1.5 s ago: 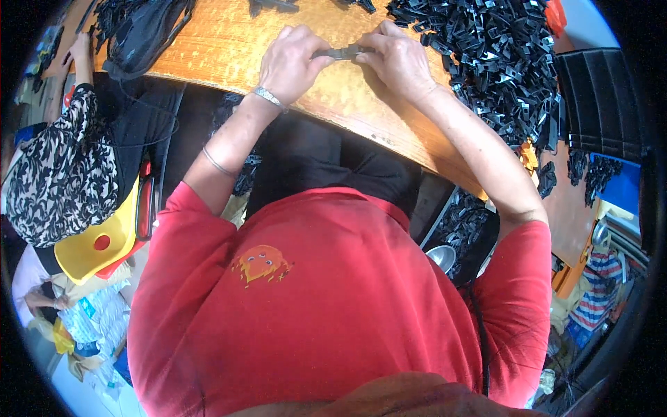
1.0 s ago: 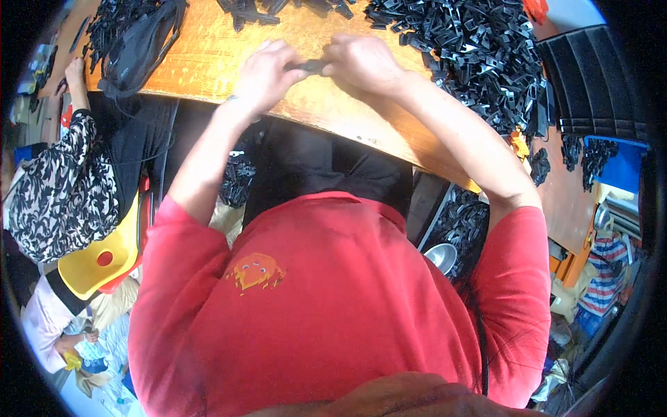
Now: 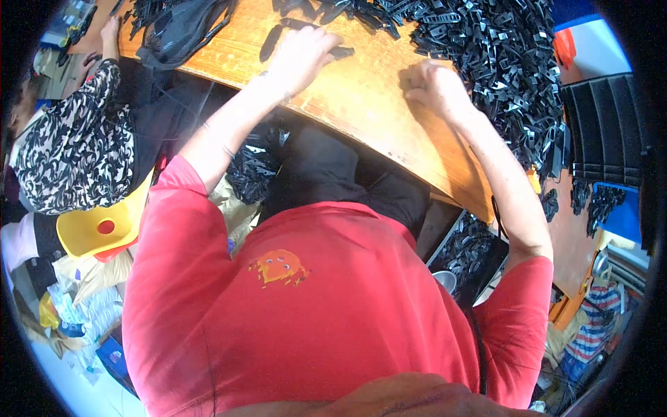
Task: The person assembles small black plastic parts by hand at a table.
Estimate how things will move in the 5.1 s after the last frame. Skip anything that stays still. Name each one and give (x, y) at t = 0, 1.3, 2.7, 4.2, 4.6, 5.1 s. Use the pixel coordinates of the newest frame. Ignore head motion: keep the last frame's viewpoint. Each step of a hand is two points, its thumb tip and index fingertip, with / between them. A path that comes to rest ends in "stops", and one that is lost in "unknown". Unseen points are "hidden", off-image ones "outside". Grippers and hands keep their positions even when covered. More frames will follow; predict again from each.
long black plastic clip: (340, 52) (326, 78) hidden hidden hidden hidden
small black plastic piece: (409, 77) (341, 78) hidden hidden hidden hidden
long black plastic clip: (270, 43) (270, 43) (314, 73) hidden hidden hidden
long black plastic clip: (299, 24) (288, 37) (288, 37) (303, 31) (334, 58) (333, 68)
small black plastic piece: hidden hidden hidden (418, 38) (398, 69) (397, 73)
left hand: (331, 57)/(335, 45) (327, 82)/(321, 72) (315, 80)/(313, 75) (296, 34)/(294, 22) (323, 64)/(319, 57) (323, 73)/(319, 61)
right hand: (409, 93)/(419, 82) (342, 81)/(347, 73) (386, 100)/(387, 85) (422, 58)/(420, 51) (404, 76)/(398, 67) (397, 77)/(405, 71)

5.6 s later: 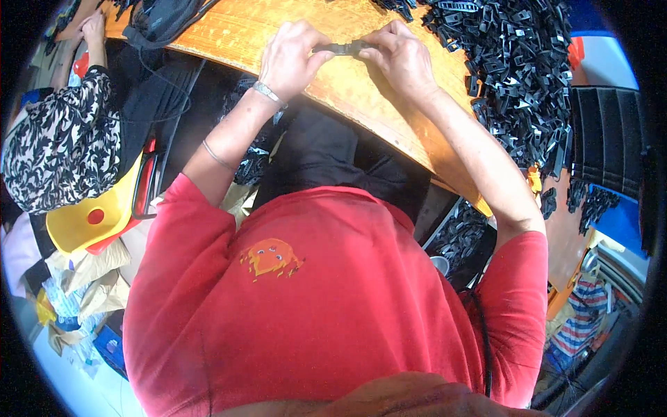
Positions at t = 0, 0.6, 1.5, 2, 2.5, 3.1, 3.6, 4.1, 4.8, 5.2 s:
long black plastic clip: (331, 49) (278, 79) hidden hidden hidden hidden hidden hidden hidden hidden
small black plastic piece: (357, 47) (294, 79) hidden hidden hidden hidden hidden hidden hidden hidden
long black plastic clip: hidden hidden (357, 38) (351, 49) (339, 49) (334, 41) hidden hidden hidden hidden
small black plastic piece: hidden hidden (413, 58) (397, 67) (367, 50) (349, 42) hidden hidden hidden hidden
long black plastic clip: hidden hidden hidden hidden hidden hidden hidden outside (347, 40) (326, 35)
small black plastic piece: hidden hidden hidden hidden hidden hidden (407, 25) (397, 40) (370, 40) (351, 34)
left hand: (329, 54)/(324, 44) (270, 64)/(272, 57) (355, 37)/(354, 32) (341, 51)/(345, 38) (339, 55)/(333, 44) (340, 49)/(334, 39) (280, 27)/(289, 9) outside (346, 31)/(344, 27) (322, 41)/(320, 27)
right hand: (361, 55)/(365, 43) (376, 63)/(380, 55) (408, 66)/(416, 61) (396, 74)/(398, 64) (371, 60)/(374, 50) (353, 49)/(356, 40) (407, 38)/(404, 26) (395, 47)/(400, 35) (371, 48)/(375, 39) (350, 42)/(354, 30)

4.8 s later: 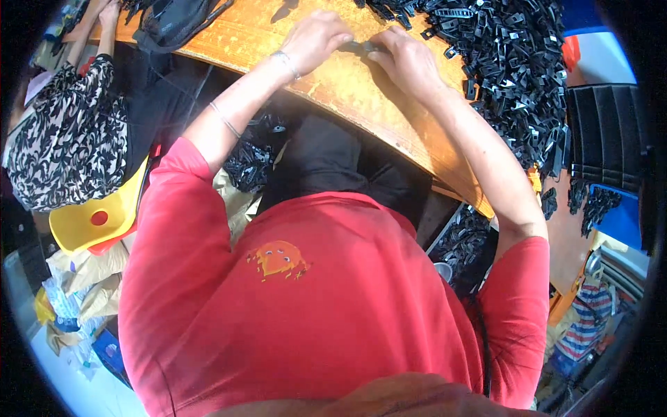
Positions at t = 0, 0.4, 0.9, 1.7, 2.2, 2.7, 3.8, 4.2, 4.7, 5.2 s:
long black plastic clip: (349, 47) (330, 43) (317, 58) hidden hidden hidden hidden hidden hidden hidden
small black plastic piece: (371, 47) (353, 41) (333, 58) hidden hidden hidden hidden hidden hidden hidden
long black plastic clip: hidden hidden hidden (315, 15) (334, 49) (332, 48) hidden hidden hidden hidden
small black plastic piece: hidden hidden hidden hidden (395, 60) (361, 46) hidden hidden hidden hidden
long black plastic clip: hidden hidden hidden hidden hidden hidden (379, 13) (379, 32) (379, 51) (361, 46)
small black plastic piece: hidden hidden hidden hidden hidden hidden (444, 36) (426, 51) (411, 69) (381, 47)
left hand: (348, 39)/(346, 35) (326, 48)/(324, 35) (309, 63)/(305, 55) (307, 17)/(300, 13) (330, 39)/(330, 36) (330, 55)/(324, 47) (363, 15)/(378, 5) (371, 26)/(375, 23) (364, 49)/(364, 44) (354, 48)/(350, 41)
right hand: (372, 54)/(375, 46) (352, 49)/(356, 37) (336, 65)/(342, 57) (417, 53)/(412, 45) (405, 72)/(399, 61) (367, 53)/(368, 43) (452, 58)/(447, 46) (426, 59)/(432, 50) (414, 76)/(416, 64) (385, 53)/(387, 41)

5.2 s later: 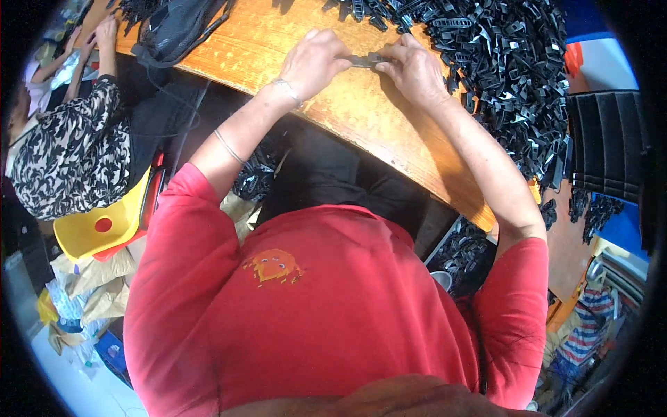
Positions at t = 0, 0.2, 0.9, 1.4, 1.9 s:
long black plastic clip: hidden hidden hidden (390, 13) (392, 89)
small black plastic piece: hidden hidden (436, 85) (418, 86) (405, 95)
left hand: (348, 64)/(344, 56) (351, 64)/(347, 56) (347, 34)/(356, 20) (374, 26)/(379, 23) (384, 88)/(383, 78)
right hand: (380, 67)/(382, 54) (382, 70)/(385, 59) (445, 90)/(438, 79) (420, 96)/(421, 89) (394, 105)/(398, 89)

